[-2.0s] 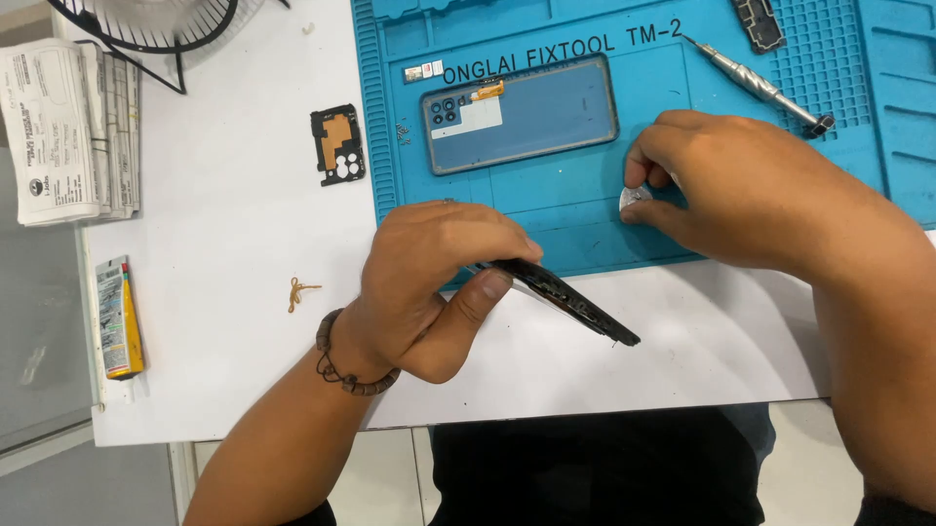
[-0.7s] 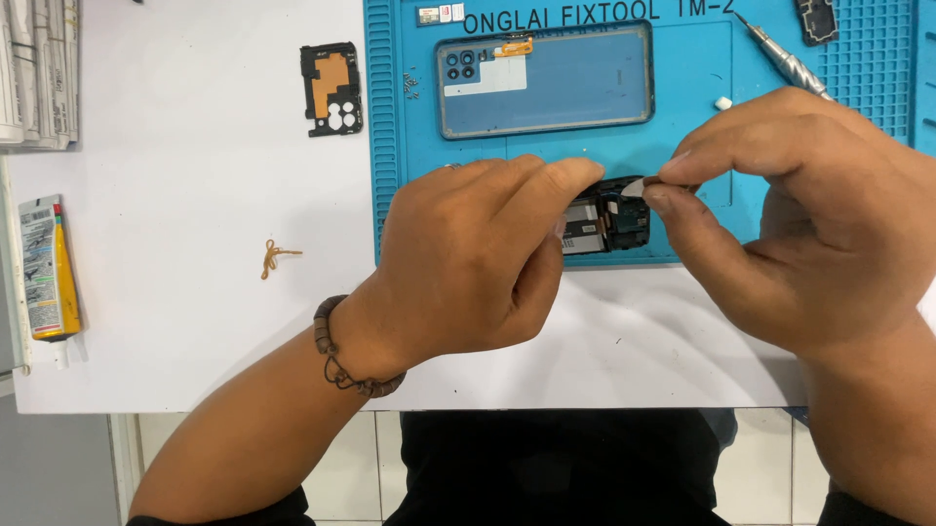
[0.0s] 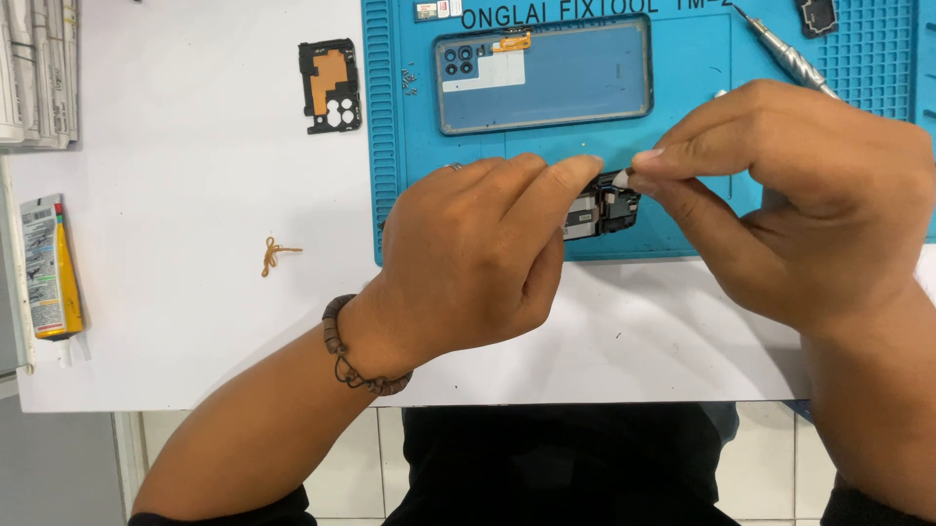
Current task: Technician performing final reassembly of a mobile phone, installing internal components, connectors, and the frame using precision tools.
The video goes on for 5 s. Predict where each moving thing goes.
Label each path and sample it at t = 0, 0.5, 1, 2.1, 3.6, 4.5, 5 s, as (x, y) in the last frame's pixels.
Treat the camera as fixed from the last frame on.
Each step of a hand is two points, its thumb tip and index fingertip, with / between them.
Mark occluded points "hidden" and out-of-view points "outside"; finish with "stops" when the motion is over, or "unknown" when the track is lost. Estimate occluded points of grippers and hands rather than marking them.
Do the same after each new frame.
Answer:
opened black phone body: (579, 213) (578, 215) (570, 220) (523, 182) (512, 208) (501, 215) (455, 213)
gray triangular pry pick: (623, 178) (624, 175) (617, 181) hidden (661, 163) stops
small green circuit board: (620, 209) (621, 213) (621, 215) (596, 180) (614, 243) (675, 175) (848, 402)
left hand: (537, 206)/(590, 167) (542, 200)/(592, 169) (632, 243)/(571, 181) (583, 192)/(519, 171) (510, 205)/(520, 182) (527, 206)/(536, 173) (852, 415)/(843, 401)
right hand: (628, 165)/(659, 168) (623, 164)/(645, 163) (612, 172)/(643, 171) (624, 213)/(654, 155) (654, 227)/(716, 207) (683, 154)/(691, 171) (827, 392)/(868, 399)

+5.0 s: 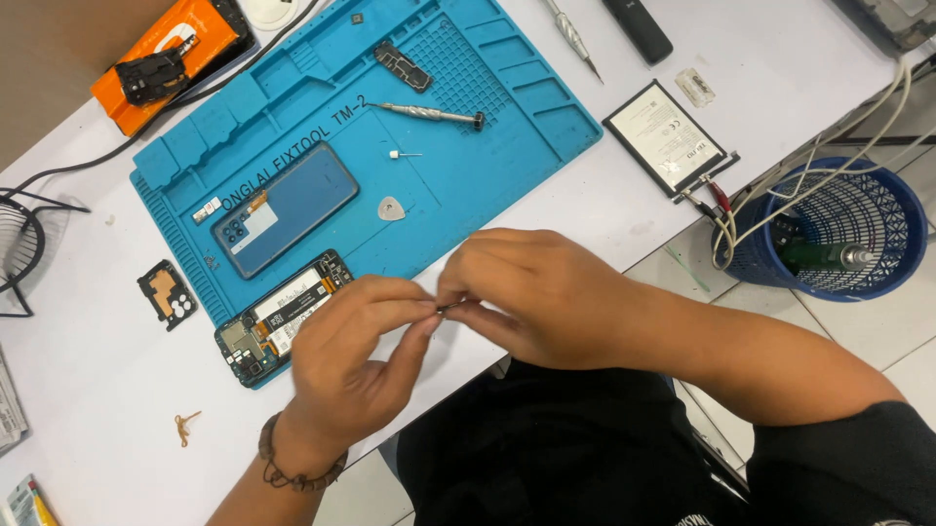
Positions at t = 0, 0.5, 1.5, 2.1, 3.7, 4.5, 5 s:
small green circuit board: (442, 308) (551, 250) (530, 238) (530, 243) (521, 243) (491, 242) (486, 240)
wooden desk drawer: hidden hidden (868, 146) (803, 173) stops
clear toothbrush with purple bristles: hidden hidden hidden hidden (883, 122) (764, 69) (764, 69)
left hand: (433, 317)/(431, 311) (541, 257)/(542, 253) (527, 245)/(523, 240) (527, 247)/(524, 243) (521, 249)/(520, 247) (494, 245)/(497, 240) (486, 243)/(490, 241)
right hand: (448, 307)/(451, 300) (812, 170)/(795, 172) (809, 215)/(806, 220) (776, 213)/(800, 222) (858, 132)/(900, 126) unknown

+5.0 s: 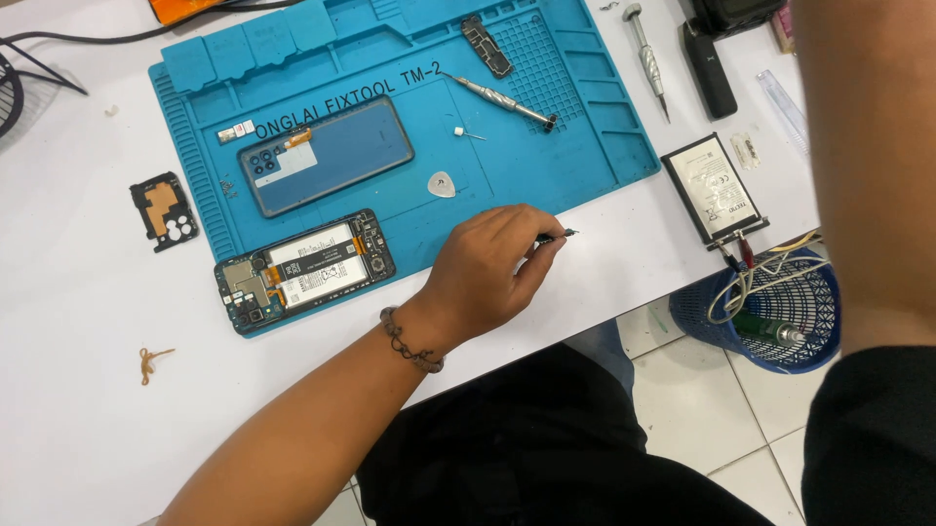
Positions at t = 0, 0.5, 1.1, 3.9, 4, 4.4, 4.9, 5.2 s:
small green circuit board: (556, 235) (552, 242) (558, 237) (567, 239) (568, 241) (622, 273) (722, 355) (742, 372)
clear toothbrush with purple bristles: (784, 108) (784, 108) (784, 108) (784, 108) (784, 108) (848, 148) outside outside
green aerosol spray can: hidden hidden (912, 307) (835, 114) (835, 114) (835, 114) hidden hidden
left hand: (555, 239)/(560, 237) (554, 245)/(561, 241) (561, 244)/(560, 239) (571, 244)/(576, 239) (573, 245)/(578, 240) (629, 278)/(631, 273) (725, 361)/(730, 355) (743, 378)/(749, 373)

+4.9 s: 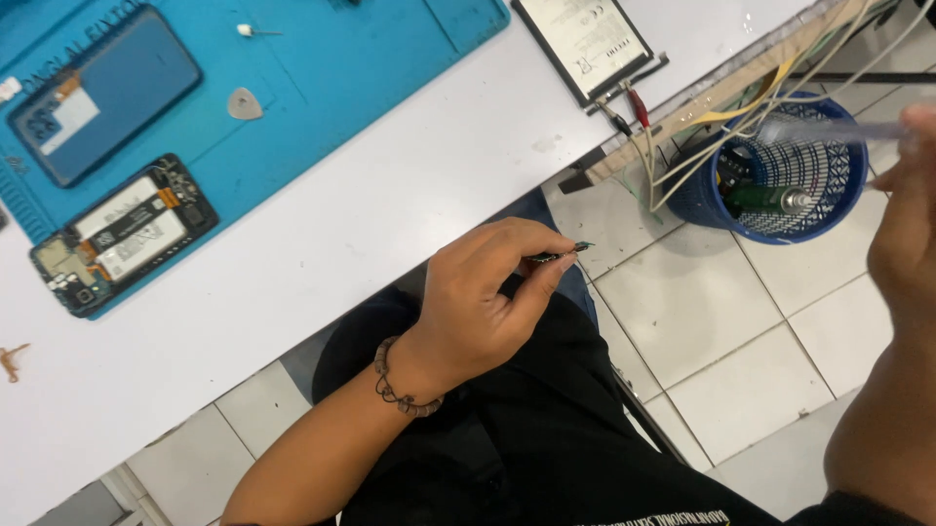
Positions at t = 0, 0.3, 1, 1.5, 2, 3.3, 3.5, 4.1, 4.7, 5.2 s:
small green circuit board: (562, 253) (621, 267) (646, 260) (641, 264) (640, 259) (649, 259) (656, 256) (644, 255) (640, 262) (646, 254)
clear toothbrush with purple bristles: (863, 131) (815, 259) (699, 278) (673, 280) (666, 281) (683, 280) stops
left hand: (567, 259)/(570, 251) (623, 274)/(628, 267) (641, 267)/(646, 259) (638, 268)/(636, 265) (632, 266)/(626, 271) (643, 272)/(649, 266) (643, 271)/(650, 263) (631, 259)/(639, 256) (634, 266)/(644, 255) (629, 267)/(639, 256)
right hand: (904, 174)/(892, 149) (809, 267)/(804, 242) (698, 291)/(672, 280) (674, 299)/(660, 286) (671, 295)/(657, 283) (685, 294)/(670, 286) (679, 298)/(663, 290) (673, 294)/(655, 285) (676, 287)/(656, 280) (675, 284)/(657, 278)

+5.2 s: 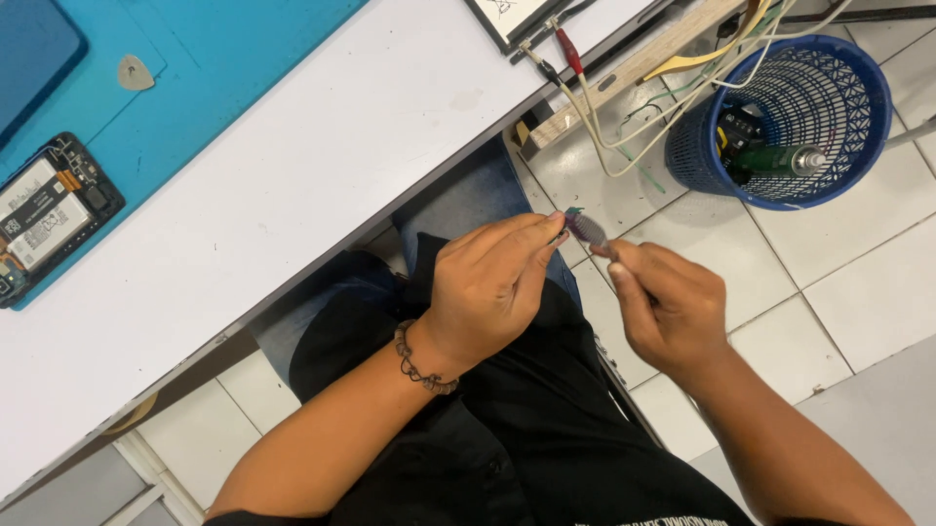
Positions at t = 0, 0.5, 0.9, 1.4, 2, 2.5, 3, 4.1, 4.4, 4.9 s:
small green circuit board: (569, 218) (567, 218) (563, 221) (566, 218) (563, 219) (559, 238) (537, 233) (552, 223) (555, 219) (543, 216)
clear toothbrush with purple bristles: (601, 244) (639, 228) (602, 238) (599, 241) (608, 226) (605, 251) (603, 253) (593, 248) (590, 250) (619, 236)
left hand: (552, 234)/(561, 220) (556, 233)/(563, 220) (556, 234)/(564, 221) (558, 232)/(563, 221) (552, 235)/(560, 223) (560, 243)/(565, 230) (549, 234)/(557, 231) (545, 241)/(557, 233) (548, 237)/(561, 231) (524, 228)/(536, 218)
right hand: (613, 251)/(595, 245) (643, 242)/(621, 234) (611, 254)/(594, 250) (611, 256)/(591, 248) (617, 248)/(600, 240) (622, 257)/(608, 241) (618, 254)/(606, 241) (611, 264)/(592, 257) (606, 261)/(583, 252) (619, 256)/(600, 249)

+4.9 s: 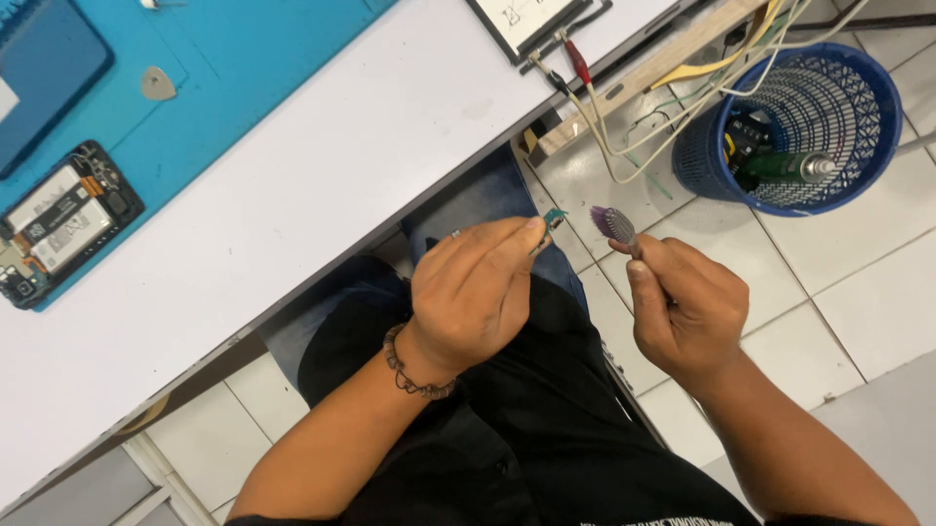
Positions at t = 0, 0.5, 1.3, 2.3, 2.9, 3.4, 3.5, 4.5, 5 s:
small green circuit board: (553, 221) (555, 218) (549, 226) (539, 229) (547, 227) (530, 228) (545, 229) (517, 233) (509, 220)
clear toothbrush with purple bristles: (627, 241) (589, 254) (601, 236) (591, 238) (584, 257) (584, 240) (582, 256) (578, 231) (565, 235)
left hand: (534, 232)/(546, 223) (537, 231)/(545, 224) (543, 237)/(545, 231) (536, 236)/(539, 230) (536, 236)/(538, 229) (530, 237)/(534, 228) (530, 237)/(534, 229) (528, 227)/(530, 217) (520, 225)/(527, 216)
right hand: (627, 261)/(608, 255) (605, 262)/(586, 253) (613, 256)/(592, 245) (597, 267)/(582, 258) (600, 263)/(581, 253) (592, 265)/(579, 254) (596, 264)/(579, 252) (597, 243)/(582, 230) (588, 247)/(575, 234)

